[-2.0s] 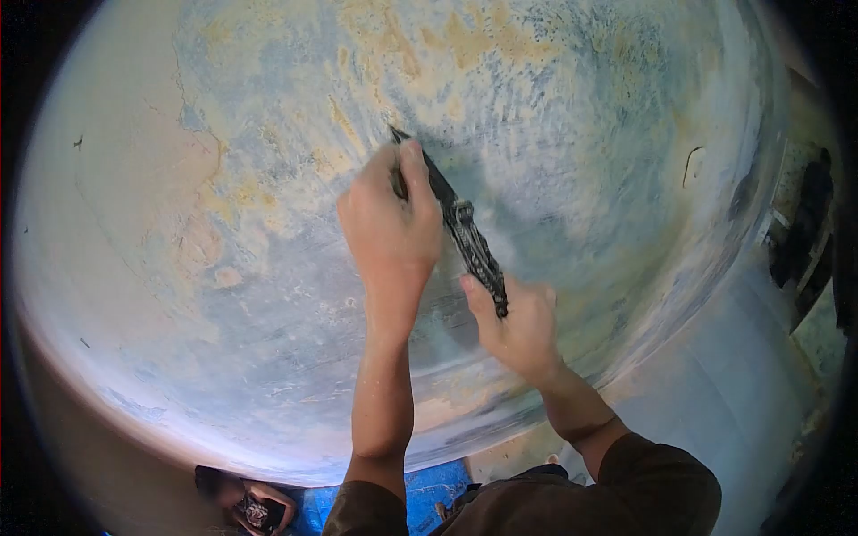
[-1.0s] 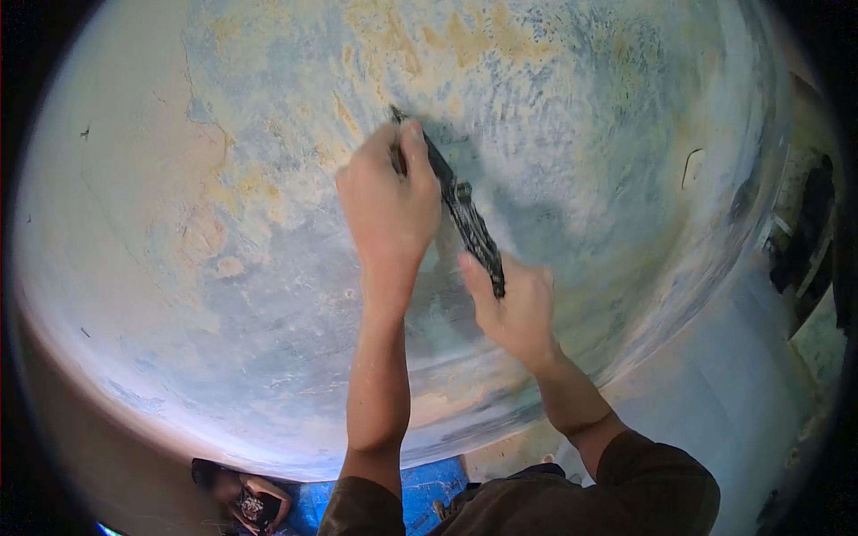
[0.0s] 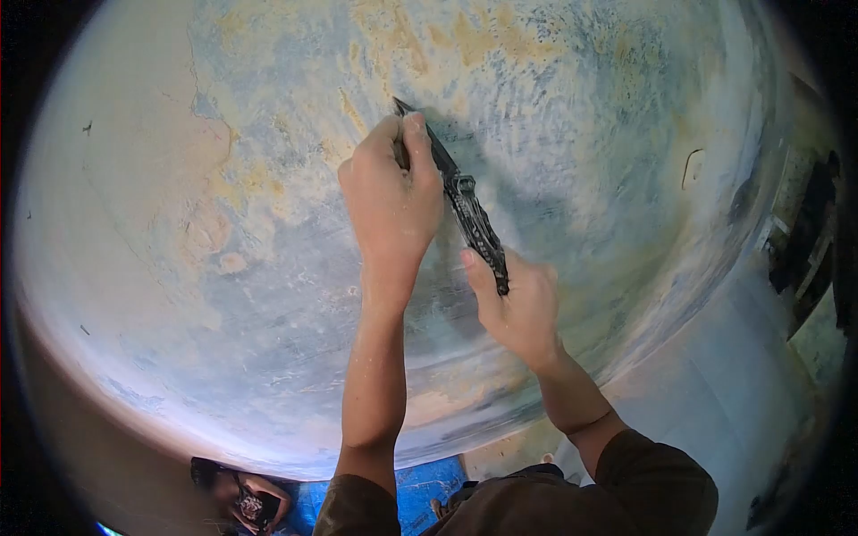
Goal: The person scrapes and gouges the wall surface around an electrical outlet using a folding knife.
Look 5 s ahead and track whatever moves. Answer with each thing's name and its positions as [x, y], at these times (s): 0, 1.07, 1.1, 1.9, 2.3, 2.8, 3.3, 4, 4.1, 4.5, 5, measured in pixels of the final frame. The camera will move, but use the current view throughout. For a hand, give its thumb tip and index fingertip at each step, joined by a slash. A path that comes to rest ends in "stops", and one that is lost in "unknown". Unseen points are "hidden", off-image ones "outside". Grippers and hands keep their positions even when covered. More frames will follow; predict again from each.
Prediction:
black folding knife: [460, 192] [450, 196] [451, 197] [450, 182] [451, 167] [443, 167] [446, 159] [465, 175] [475, 177] [479, 175] [484, 182]
left hand: [421, 116]/[411, 155] [400, 120]/[402, 153] [401, 126]/[403, 158] [401, 103]/[401, 135] [399, 92]/[398, 123] [391, 88]/[389, 120] [394, 86]/[393, 117] [418, 99]/[417, 127] [433, 98]/[424, 127] [435, 95]/[433, 121] [445, 104]/[432, 138]
right hand: [461, 258]/[477, 276] [453, 261]/[478, 281] [454, 266]/[478, 286] [457, 247]/[473, 269] [453, 238]/[471, 259] [451, 236]/[473, 262] [452, 229]/[476, 254] [471, 239]/[489, 268] [473, 245]/[493, 268] [479, 236]/[498, 267] [483, 247]/[497, 272]

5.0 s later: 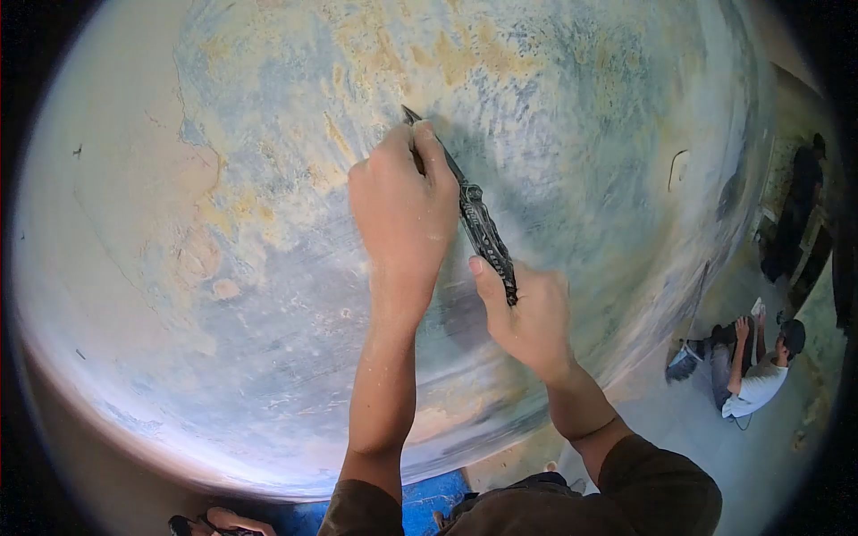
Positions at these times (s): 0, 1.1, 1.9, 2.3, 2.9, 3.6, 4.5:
black folding knife: [471, 201] [475, 161] [461, 137] [455, 145] [452, 115] [598, 434] [661, 443]
left hand: [429, 126]/[417, 160] [426, 87]/[423, 113] [411, 62]/[408, 92] [401, 69]/[399, 102] [397, 42]/[391, 70] [570, 407]/[568, 433] [640, 432]/[636, 444]
right hand: [472, 266]/[488, 289] [473, 224]/[485, 252] [461, 206]/[479, 234] [461, 213]/[485, 242] [463, 184]/[491, 218] [614, 463]/[622, 463] [679, 460]/[679, 467]

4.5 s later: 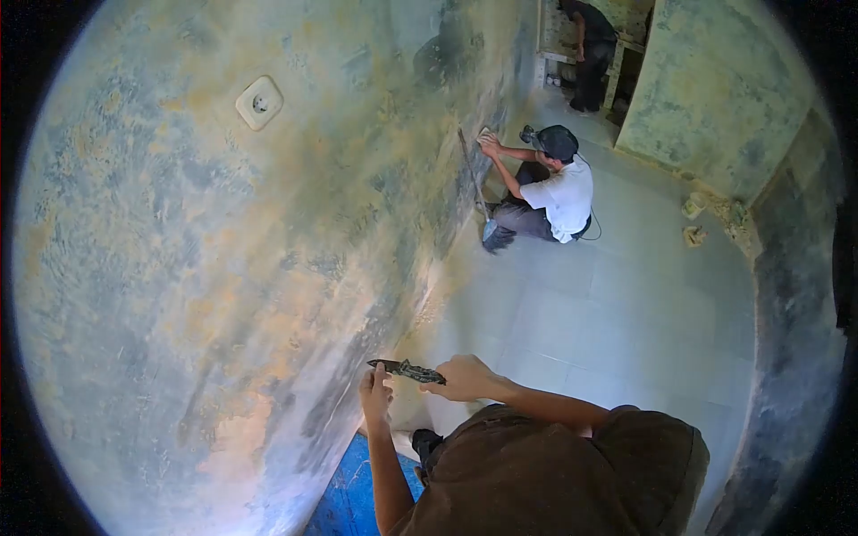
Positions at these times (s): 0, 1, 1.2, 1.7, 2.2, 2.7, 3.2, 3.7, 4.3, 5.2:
black folding knife: [405, 368] [412, 381] [415, 381] [424, 380] [424, 382] [430, 381] [429, 388] [408, 406] [392, 399] [354, 346]
left hand: [380, 365]/[386, 376] [371, 373]/[383, 388] [368, 373]/[383, 391] [377, 369]/[392, 387] [377, 373]/[392, 392] [376, 373]/[399, 392] [382, 381]/[397, 397] [363, 406]/[378, 422] [359, 387]/[364, 405] [335, 334]/[341, 353]
right hand: [422, 387]/[446, 386] [438, 400]/[456, 392] [442, 400]/[457, 392] [451, 402]/[465, 395] [448, 404]/[460, 395] [453, 398]/[464, 390] [452, 404]/[465, 396] [431, 421]/[445, 409] [411, 418]/[428, 411] [372, 367]/[387, 362]

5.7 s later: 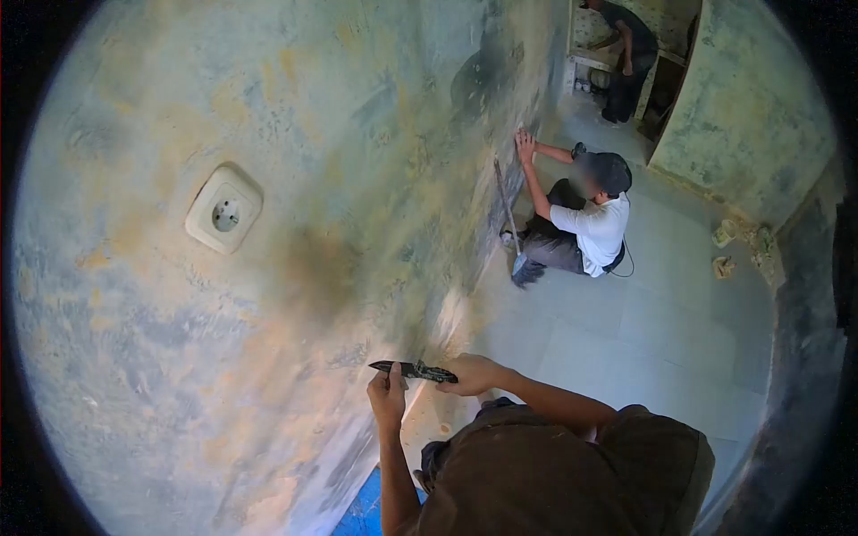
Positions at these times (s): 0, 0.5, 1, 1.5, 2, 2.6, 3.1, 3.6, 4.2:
black folding knife: [417, 370] [426, 354] [421, 354] [426, 354] [421, 331] [402, 307] [379, 288] [370, 274] [371, 270]
left hand: [395, 366]/[404, 385] [407, 346]/[411, 366] [402, 348]/[409, 366] [406, 346]/[413, 364] [392, 314]/[401, 334] [373, 291]/[380, 309] [351, 265]/[356, 282] [347, 258]/[350, 273] [347, 256]/[351, 271]
right hand: [442, 391]/[449, 382] [446, 373]/[453, 366] [442, 371]/[449, 363] [446, 368]/[455, 361] [434, 354]/[439, 346] [408, 305]/[417, 327] [379, 292]/[387, 309] [369, 280]/[376, 293] [369, 277]/[375, 287]

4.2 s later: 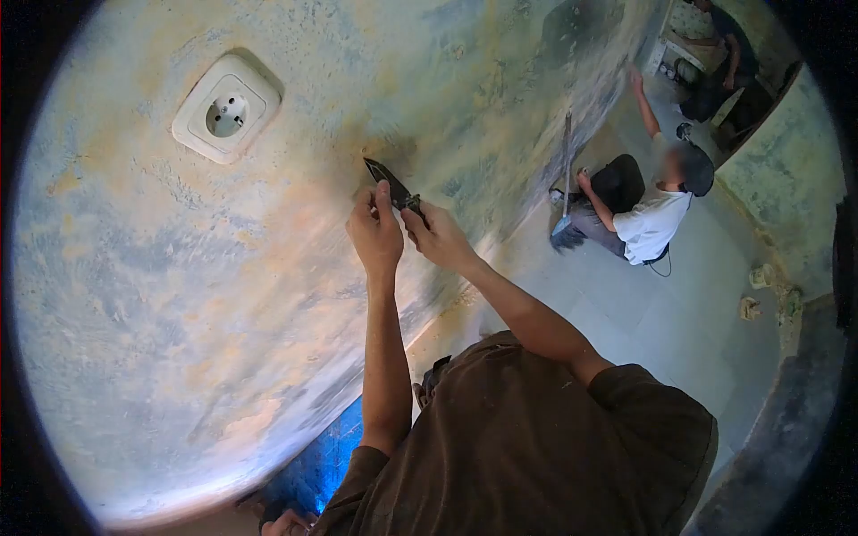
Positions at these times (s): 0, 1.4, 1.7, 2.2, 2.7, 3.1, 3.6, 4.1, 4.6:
black folding knife: [409, 202] [407, 204] [419, 221] [427, 212] [422, 183] stops
left hand: [383, 181]/[384, 199] [381, 183]/[384, 201] [392, 202]/[391, 220] [394, 200]/[398, 218] [388, 186]/[397, 204] [384, 182]/[397, 200] stops
right hand: [405, 210]/[409, 223] [402, 210]/[407, 221] [416, 230]/[419, 244] [434, 230]/[439, 234] [434, 194]/[445, 190] [435, 191]/[443, 185] [436, 192]/[443, 184] [434, 190]/[444, 182] [434, 193]/[446, 189]

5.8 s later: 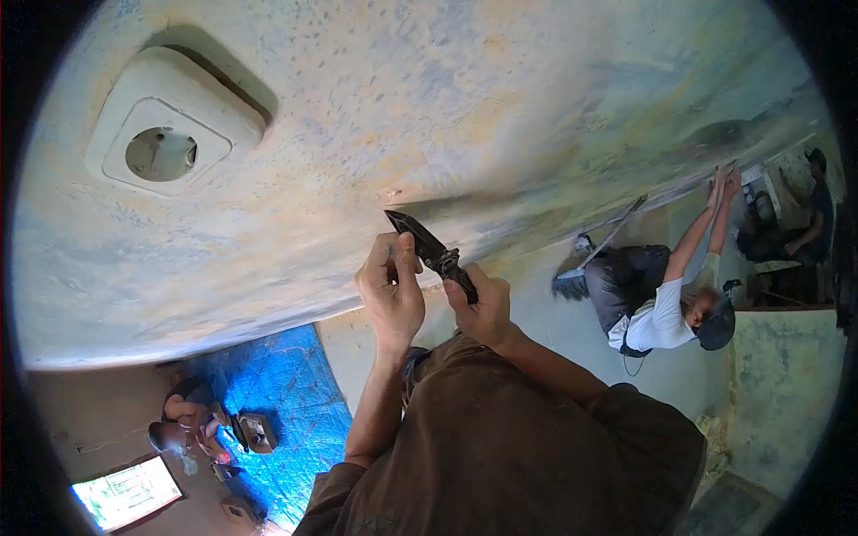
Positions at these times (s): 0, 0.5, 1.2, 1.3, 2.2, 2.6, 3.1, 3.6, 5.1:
black folding knife: [444, 261] [445, 255] [443, 252] [441, 250] [451, 255] [453, 254] [453, 254] [452, 260] [458, 242]
left hand: [405, 236]/[411, 256] [407, 227]/[412, 252] [407, 230]/[411, 252] [405, 223]/[414, 247] [410, 222]/[412, 251] [414, 231]/[418, 258] [413, 229]/[415, 254] [411, 233]/[414, 262] [415, 219]/[420, 248]
right hand: [444, 282]/[458, 284] [443, 278]/[458, 279] [443, 273]/[456, 273] [443, 274]/[459, 273] [448, 273]/[463, 278] [453, 274]/[469, 280] [449, 274]/[467, 274] [446, 274]/[464, 275] [453, 262]/[472, 263]

